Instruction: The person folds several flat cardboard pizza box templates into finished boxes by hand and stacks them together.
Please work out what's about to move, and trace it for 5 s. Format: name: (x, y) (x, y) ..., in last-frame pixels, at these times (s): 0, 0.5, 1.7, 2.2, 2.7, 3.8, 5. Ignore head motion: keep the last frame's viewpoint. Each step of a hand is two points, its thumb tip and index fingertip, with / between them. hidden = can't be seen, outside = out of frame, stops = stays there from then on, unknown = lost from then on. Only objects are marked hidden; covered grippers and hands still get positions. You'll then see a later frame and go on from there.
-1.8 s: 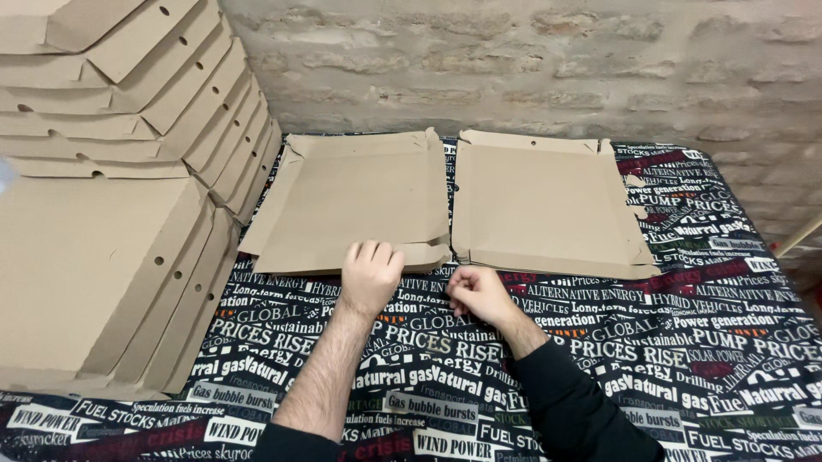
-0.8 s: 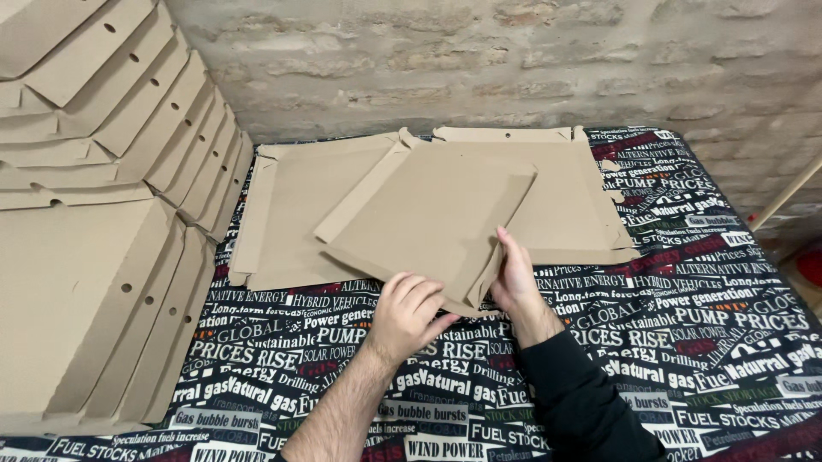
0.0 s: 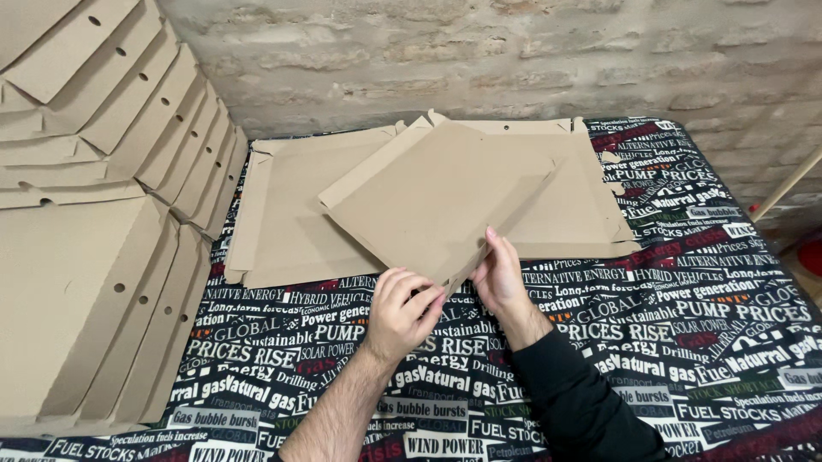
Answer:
cardboard pizza box base: (439, 201) (441, 202) (443, 230) (450, 196) (419, 209) (470, 177) (475, 189)
left hand: (444, 295)/(443, 289) (407, 278)/(398, 272) (344, 262)/(333, 258) (315, 250)/(362, 238) (354, 248)/(351, 237) (398, 273)/(365, 231) (422, 294)/(407, 279)
right hand: (489, 230)/(480, 237) (495, 229)/(488, 232) (542, 214)/(515, 223) (529, 207)/(510, 217) (520, 232)/(470, 227) (524, 225)/(518, 222) (517, 223)/(510, 219)

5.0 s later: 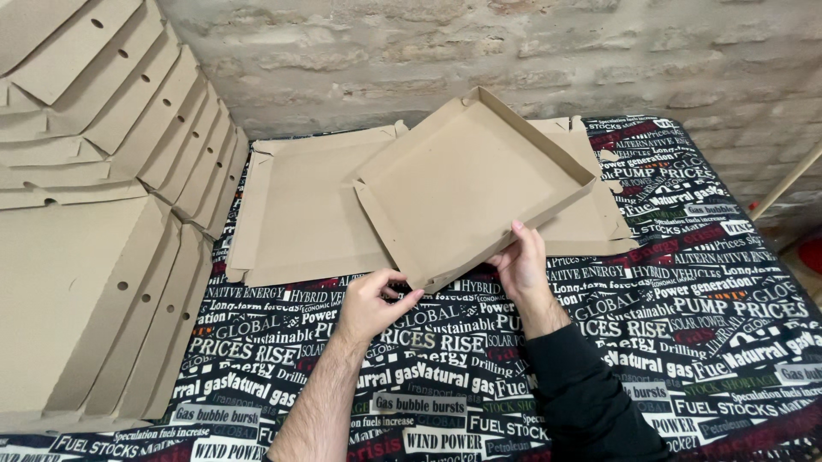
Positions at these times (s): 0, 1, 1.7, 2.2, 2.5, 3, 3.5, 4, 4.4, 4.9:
cardboard pizza box base: (473, 189) (349, 238) (334, 245) stops
cardboard pizza box lid with holes: (591, 218) (591, 218) (524, 187) (529, 201) (533, 207) (534, 208) (534, 208) (542, 180) (482, 209) (519, 173)
left hand: (420, 294)/(405, 279) (445, 305)/(438, 304) (426, 301)/(408, 301) (440, 274)/(435, 263) (462, 255)/(457, 253) (471, 253)/(472, 252) (474, 258)/(468, 242) (429, 241)/(414, 230) (354, 257)/(353, 259) (467, 298)/(457, 264)
right hand: (515, 223)/(508, 219) (473, 240)/(473, 235) (505, 242)/(498, 238) (546, 229)/(539, 233) (547, 232)/(535, 230) (537, 234)/(526, 234) (516, 238)/(514, 231) (578, 215)/(562, 234) (571, 180)/(557, 181) (552, 224)/(550, 215)

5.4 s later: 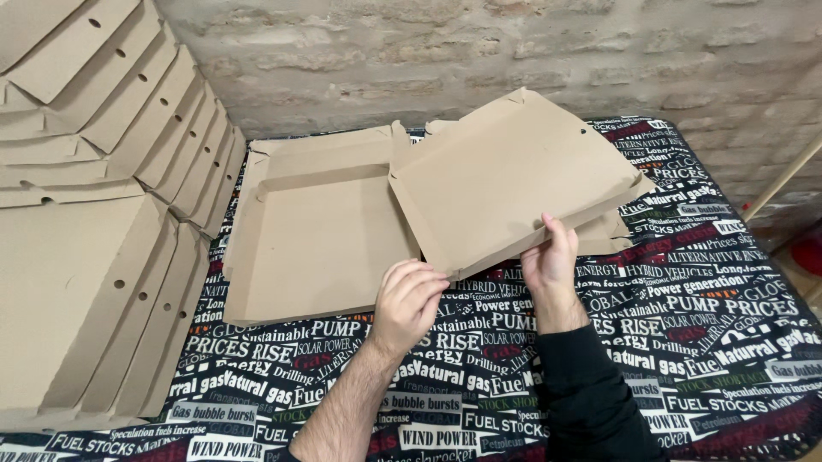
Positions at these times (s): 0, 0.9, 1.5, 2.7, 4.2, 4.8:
cardboard pizza box lid with holes: (511, 180) (508, 178) (498, 174) (459, 219) (485, 185) (477, 171)
left hand: (443, 285)/(449, 284) (440, 281)/(441, 283) (447, 286)/(450, 285) (345, 245)/(352, 243) (444, 288)/(444, 290) (438, 281)/(444, 278)
right hand: (548, 218)/(555, 210) (543, 223)/(548, 214) (531, 226)/(536, 216) (617, 227)/(559, 205) (538, 217)/(528, 215) (517, 232)/(516, 224)

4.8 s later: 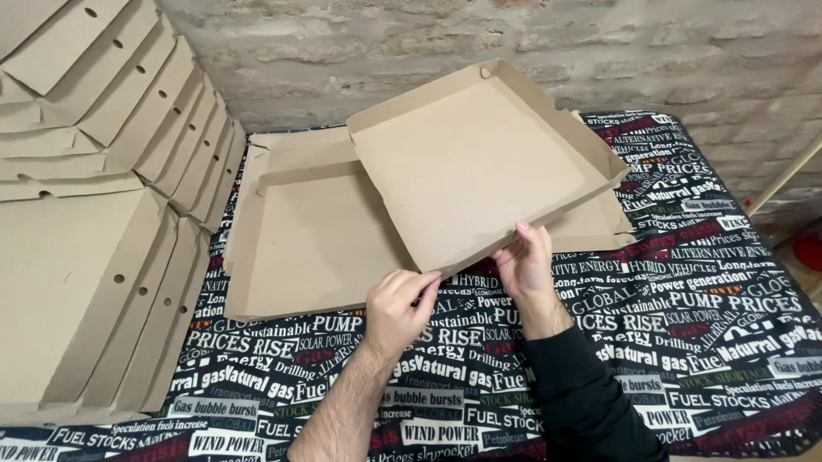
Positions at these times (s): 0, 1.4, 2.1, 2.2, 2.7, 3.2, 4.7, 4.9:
cardboard pizza box lid with holes: (478, 167) (484, 216) (486, 179) (488, 179) (489, 179) (485, 174) (506, 102) (471, 97)
left hand: (438, 279)/(443, 276) (362, 258)/(365, 244) (392, 262)/(373, 246) (443, 293)/(424, 259) (460, 301)/(451, 293) (459, 296)/(446, 289) (271, 326)/(249, 311) (267, 326)/(250, 311)
right hand: (518, 228)/(516, 221) (621, 207)/(576, 197) (567, 195)/(549, 193) (550, 203)/(544, 206) (545, 213)/(538, 213) (529, 221)/(529, 221) (528, 135)/(535, 129) (493, 130)/(500, 116)

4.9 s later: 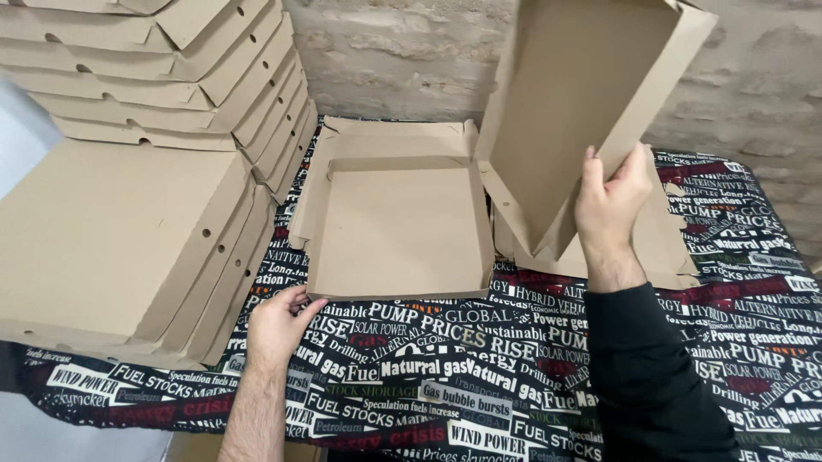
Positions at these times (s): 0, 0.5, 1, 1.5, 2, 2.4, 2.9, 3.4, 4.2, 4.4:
cardboard pizza box base: (402, 228) (398, 231) (388, 236) (379, 271) hidden hidden hidden hidden hidden hidden
cardboard pizza box lid with holes: (581, 115) (461, 107) (370, 158) (381, 190) (395, 221) (396, 224) (397, 225) (394, 224) (381, 217) (338, 217)
left hand: (321, 305)/(306, 286) (322, 304)/(306, 288) (320, 305)/(306, 290) (319, 304)/(307, 290) (319, 302)/(307, 292) (314, 306)/(291, 262) (318, 310)/(315, 269) (328, 316)/(314, 269) (369, 259)/(344, 250) (274, 275)/(262, 267)
right hand: (596, 151)/(607, 139) (479, 131)/(498, 102) (387, 171)/(393, 146) (385, 248)/(376, 213) (393, 292)/(377, 264) (396, 299)/(379, 271) (492, 249)/(494, 237) (469, 281)/(469, 252) (489, 271)/(481, 245) (487, 268)/(472, 256)

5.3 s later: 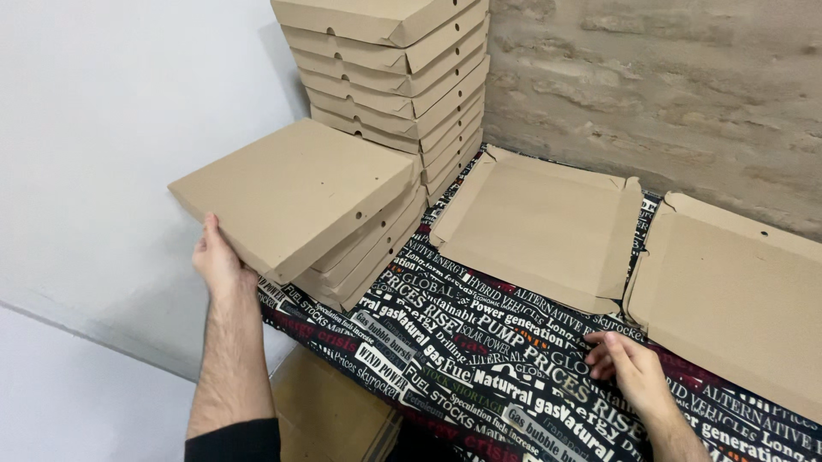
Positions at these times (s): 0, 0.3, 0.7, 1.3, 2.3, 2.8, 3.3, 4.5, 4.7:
cardboard pizza box lid with holes: (295, 193) (309, 177) stops
cardboard pizza box base: (542, 225) (542, 225) (542, 225) (542, 225) (613, 263) (639, 291) (686, 285) (718, 270) (710, 277)
left hand: (210, 215)/(215, 224) (236, 207)/(240, 210) (254, 222)/(230, 212) (553, 302)/(553, 284) (602, 323)/(606, 328) (617, 374)/(623, 373) (631, 358)/(607, 345) (624, 362)/(615, 345) (616, 346)/(590, 309)
right hand: (609, 334)/(585, 341) (602, 338)/(581, 345) (599, 341)/(579, 346) (583, 343)/(574, 351) (746, 336)/(708, 331) (717, 344)/(702, 347) (726, 343)/(713, 351) (699, 336)/(698, 336) (717, 343)/(712, 340)

